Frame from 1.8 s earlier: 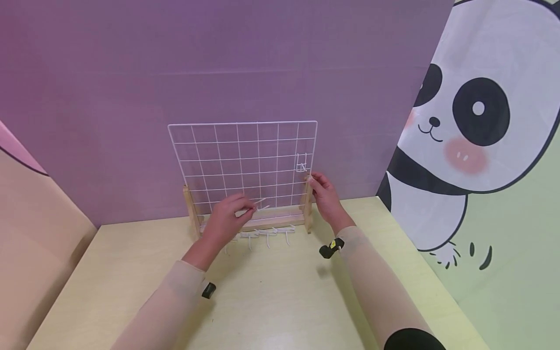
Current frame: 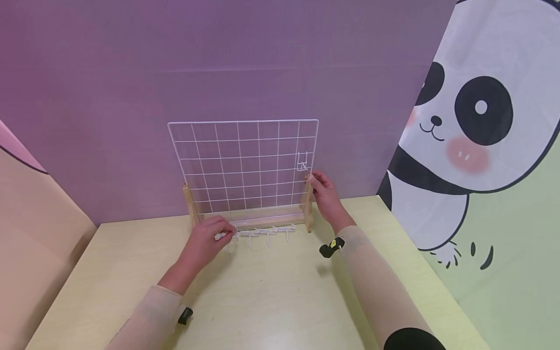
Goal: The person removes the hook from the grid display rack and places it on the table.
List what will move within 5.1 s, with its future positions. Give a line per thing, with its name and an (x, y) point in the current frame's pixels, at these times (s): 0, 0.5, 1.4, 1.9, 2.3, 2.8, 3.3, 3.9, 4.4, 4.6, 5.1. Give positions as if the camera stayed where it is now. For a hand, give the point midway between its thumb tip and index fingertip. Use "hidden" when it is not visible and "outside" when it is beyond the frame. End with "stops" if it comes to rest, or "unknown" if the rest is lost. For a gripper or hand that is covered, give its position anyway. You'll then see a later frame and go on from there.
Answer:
small white wire hook: (229, 233) (232, 238) (237, 242) (239, 242) stops
left hand: (228, 231) (228, 238) (229, 243) (229, 243) (231, 245) (231, 247) (232, 249) (232, 250) (234, 247) (237, 242) (258, 214)

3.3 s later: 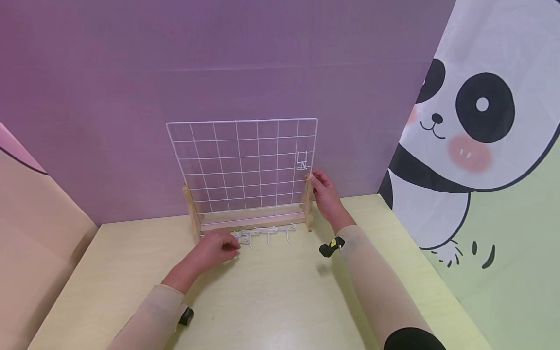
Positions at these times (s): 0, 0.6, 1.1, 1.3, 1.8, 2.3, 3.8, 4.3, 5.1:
left hand: (232, 250) (232, 250) (234, 247) (237, 242) (258, 214) (285, 180) (299, 168) (298, 160) (295, 163)

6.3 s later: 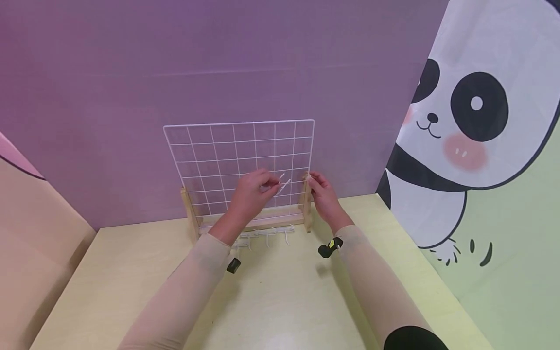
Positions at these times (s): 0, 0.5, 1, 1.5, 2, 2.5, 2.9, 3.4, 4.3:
small white wire hook: (279, 186) (276, 192) (269, 199) (260, 207) (254, 220) (253, 227) (253, 232) (257, 238) (261, 241)
left hand: (272, 186) (268, 192) (262, 200) (256, 209) (252, 220) (251, 226) (251, 230) (251, 236) (252, 243)

